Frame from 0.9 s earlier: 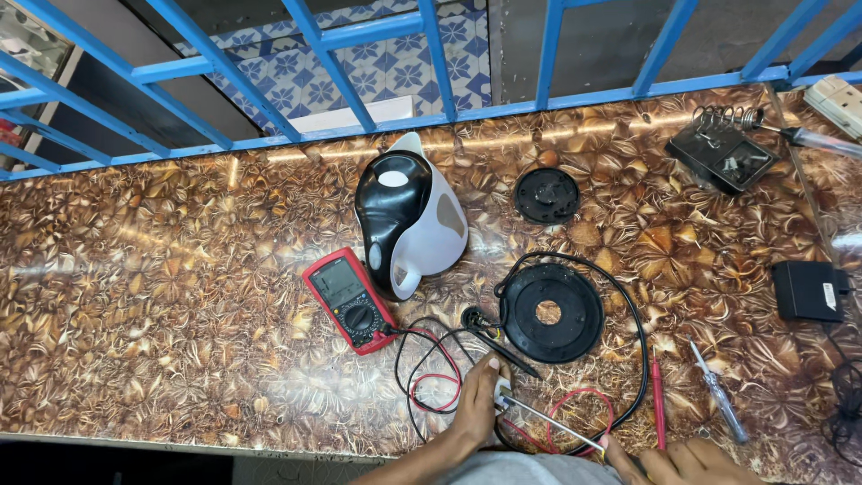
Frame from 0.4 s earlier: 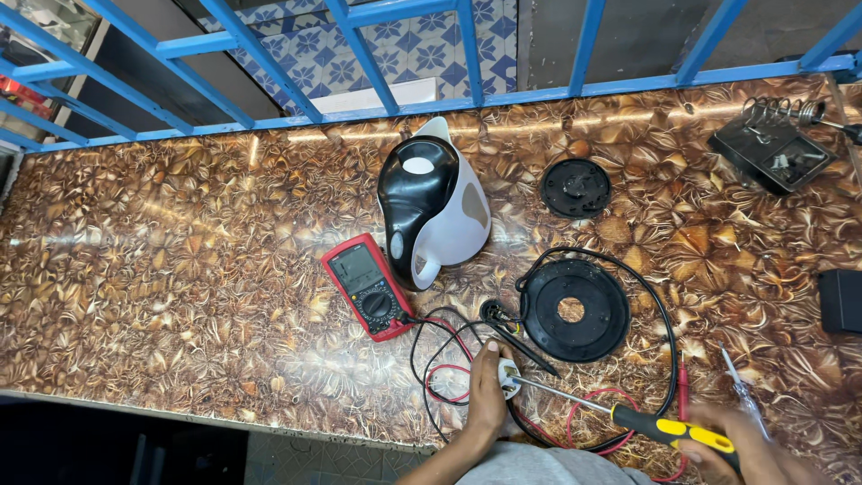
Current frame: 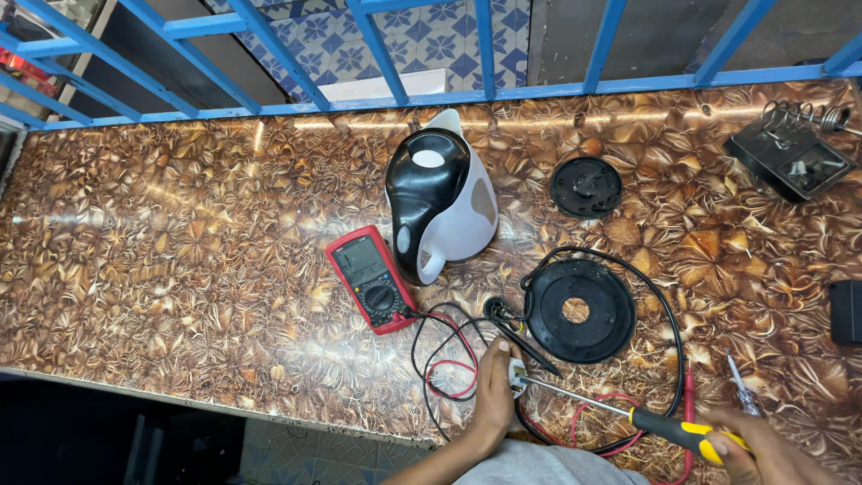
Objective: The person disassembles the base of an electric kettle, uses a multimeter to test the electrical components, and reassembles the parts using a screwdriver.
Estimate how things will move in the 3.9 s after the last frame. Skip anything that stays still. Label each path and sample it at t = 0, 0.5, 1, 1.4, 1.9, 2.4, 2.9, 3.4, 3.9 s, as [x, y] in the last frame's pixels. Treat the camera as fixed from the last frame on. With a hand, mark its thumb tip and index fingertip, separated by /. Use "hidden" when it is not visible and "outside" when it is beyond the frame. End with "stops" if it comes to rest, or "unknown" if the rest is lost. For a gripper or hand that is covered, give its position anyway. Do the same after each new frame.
yellow and black screwdriver: [636, 418] [630, 420] [630, 415] [625, 409] [625, 390] [623, 394] [621, 396] [618, 410] [623, 392]
right hand: [705, 441]/[702, 405] [689, 471]/[673, 434] [710, 439]/[689, 400] [711, 429]/[678, 399] [706, 436]/[696, 385] [706, 415]/[679, 389] [691, 433]/[673, 393] [702, 441]/[667, 412] [698, 421]/[680, 389]

